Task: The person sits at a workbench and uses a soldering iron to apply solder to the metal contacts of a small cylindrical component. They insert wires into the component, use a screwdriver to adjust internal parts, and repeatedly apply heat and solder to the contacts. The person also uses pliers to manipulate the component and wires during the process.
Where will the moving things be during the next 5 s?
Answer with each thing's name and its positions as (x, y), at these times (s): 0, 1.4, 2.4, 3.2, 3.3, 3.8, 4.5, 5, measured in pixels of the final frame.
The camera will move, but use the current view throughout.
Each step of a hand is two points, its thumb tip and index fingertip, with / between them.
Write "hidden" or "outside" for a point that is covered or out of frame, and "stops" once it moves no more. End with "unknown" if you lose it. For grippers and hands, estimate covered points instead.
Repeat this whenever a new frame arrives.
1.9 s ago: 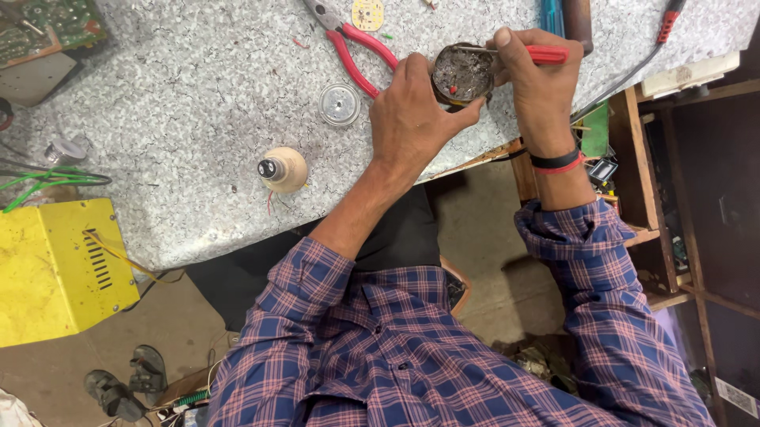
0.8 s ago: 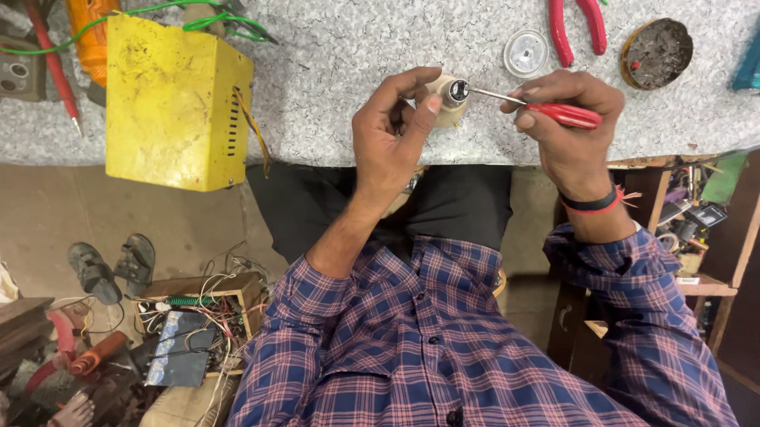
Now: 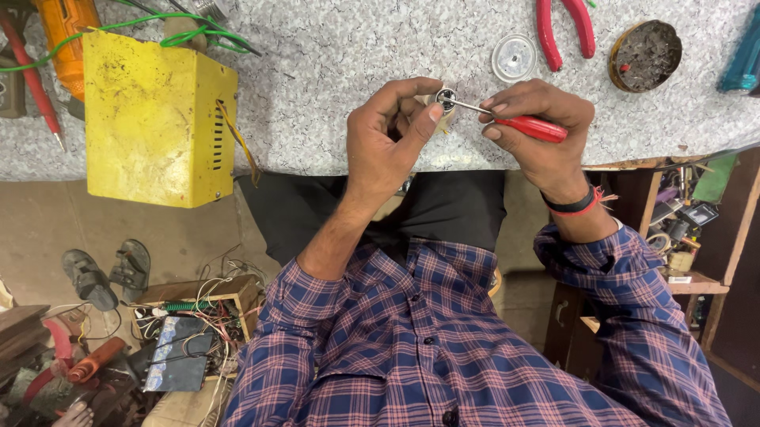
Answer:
small red-handled screwdriver: (508, 119) (529, 106) (522, 83) (525, 101) (522, 105) (517, 121) (527, 115) (470, 77)
left hand: (440, 111)/(438, 86) (438, 112)/(433, 90) (438, 114)/(434, 92) (440, 113)/(435, 91) (439, 113)/(435, 91) (438, 113)/(434, 91) (434, 105)/(428, 75) outside
right hand: (486, 129)/(497, 114) (516, 112)/(518, 97) (528, 64)/(505, 87) (513, 103)/(513, 89) (505, 112)/(510, 95) (496, 134)/(506, 123) (514, 103)/(496, 99) (602, 48)/(582, 23)

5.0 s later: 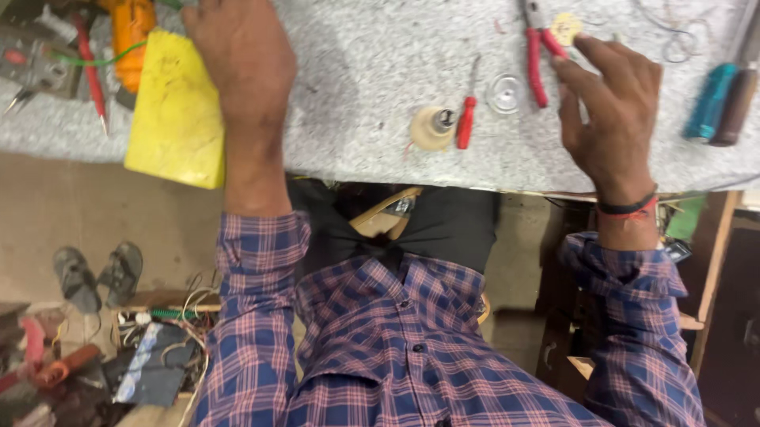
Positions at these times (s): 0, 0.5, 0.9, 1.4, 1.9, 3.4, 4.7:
white spool of solder wire: (256, 25) (256, 25) outside outside (359, 98) (371, 145) hidden
red and black soldering iron: hidden outside outside outside (652, 113) (599, 85) (555, 160)
left hand: (252, 17)/(259, 2) outside outside outside (377, 109)/(357, 49) (407, 135)/(394, 140) (419, 121)/(413, 130)
right hand: (584, 95)/(566, 72) outside outside outside (681, 135)/(678, 118) (541, 159)/(565, 142) (554, 174)/(560, 150)

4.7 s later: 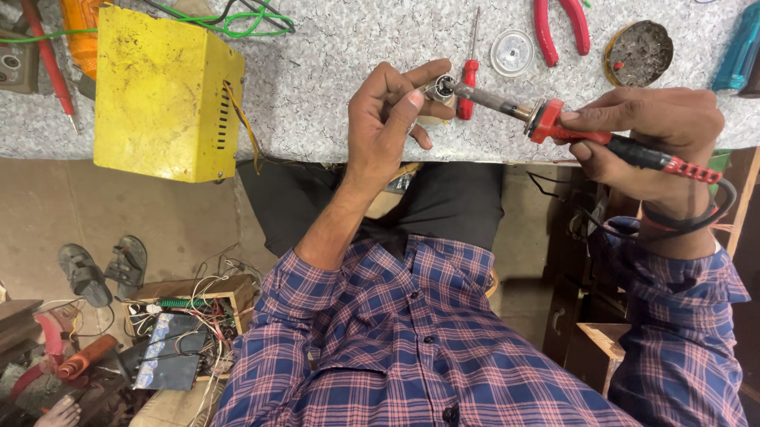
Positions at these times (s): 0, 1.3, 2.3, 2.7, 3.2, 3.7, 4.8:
red and black soldering iron: (568, 126) (563, 135) (564, 139) (564, 139) (564, 140) (564, 143) (566, 133)
left hand: (416, 91)/(410, 102) (422, 101)/(417, 109) (429, 104)/(423, 111) (433, 101)/(427, 110) (432, 100)/(423, 110) (424, 102)/(417, 103) (406, 106)/(398, 102)
right hand: (566, 141)/(573, 114) (559, 158)/(559, 137) (557, 159)/(556, 139) (558, 159)/(555, 139) (559, 160)/(553, 140) (561, 162)/(554, 143) (566, 152)/(563, 129)

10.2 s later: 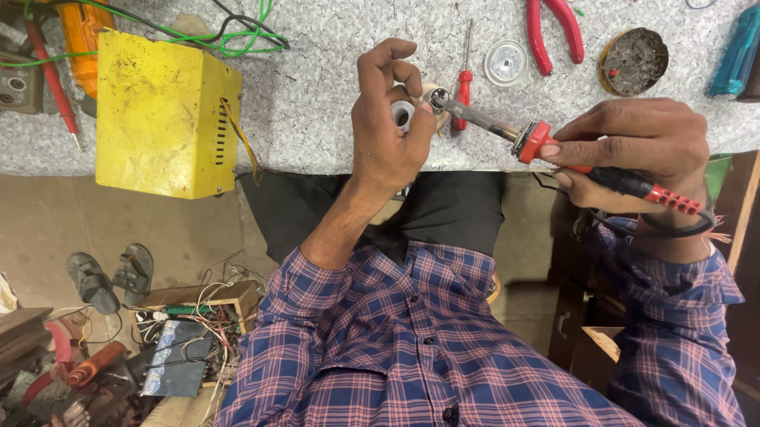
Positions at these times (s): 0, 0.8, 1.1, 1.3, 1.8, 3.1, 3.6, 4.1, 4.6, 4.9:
white spool of solder wire: (401, 115) (395, 116) (394, 116) (392, 116) (387, 116) (416, 161) (373, 134) (386, 149) stops
red and black soldering iron: (556, 149) (555, 152) (557, 144) (556, 144) (572, 135) (522, 89) (669, 72) (591, 123) (577, 128) (572, 129)
left hand: (424, 104)/(405, 47) (418, 106)/(398, 51) (419, 106)/(398, 50) (416, 105)/(396, 50) (405, 100)/(386, 57) (442, 162)/(432, 147) (405, 120)/(392, 116) (422, 138)/(404, 140) (423, 133)/(405, 134) (423, 133)/(405, 134)
right hand: (555, 168)/(548, 147) (554, 168)/(547, 150) (554, 161)/(549, 143) (553, 161)/(547, 142) (571, 153)/(573, 134) (480, 130)/(512, 122) (701, 118)/(689, 62) (604, 136)/(615, 112) (584, 137)/(595, 118) (573, 143)/(586, 118)

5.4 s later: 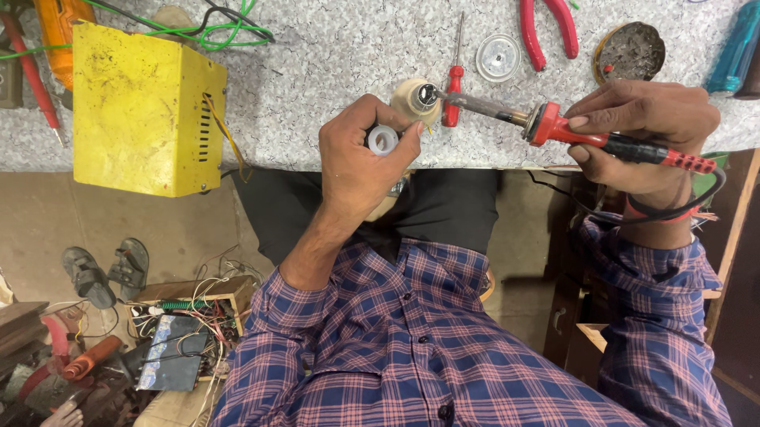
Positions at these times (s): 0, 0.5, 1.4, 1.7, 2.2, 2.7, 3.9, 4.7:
white spool of solder wire: (382, 140) (387, 137) (390, 137) (392, 136) (395, 133) (398, 132) (398, 128) (390, 125)
left hand: (419, 128)/(397, 129) (423, 125)/(401, 124) (426, 124)/(402, 126) (428, 126)/(408, 124) (429, 122)/(410, 119) (434, 120)/(415, 121) (434, 115)/(415, 118) (422, 121)/(406, 110)
right hand: (566, 143)/(579, 118) (568, 157)/(570, 133) (572, 154)/(572, 130) (571, 145)/(574, 123) (575, 147)/(573, 122) (576, 152)/(574, 131) stops

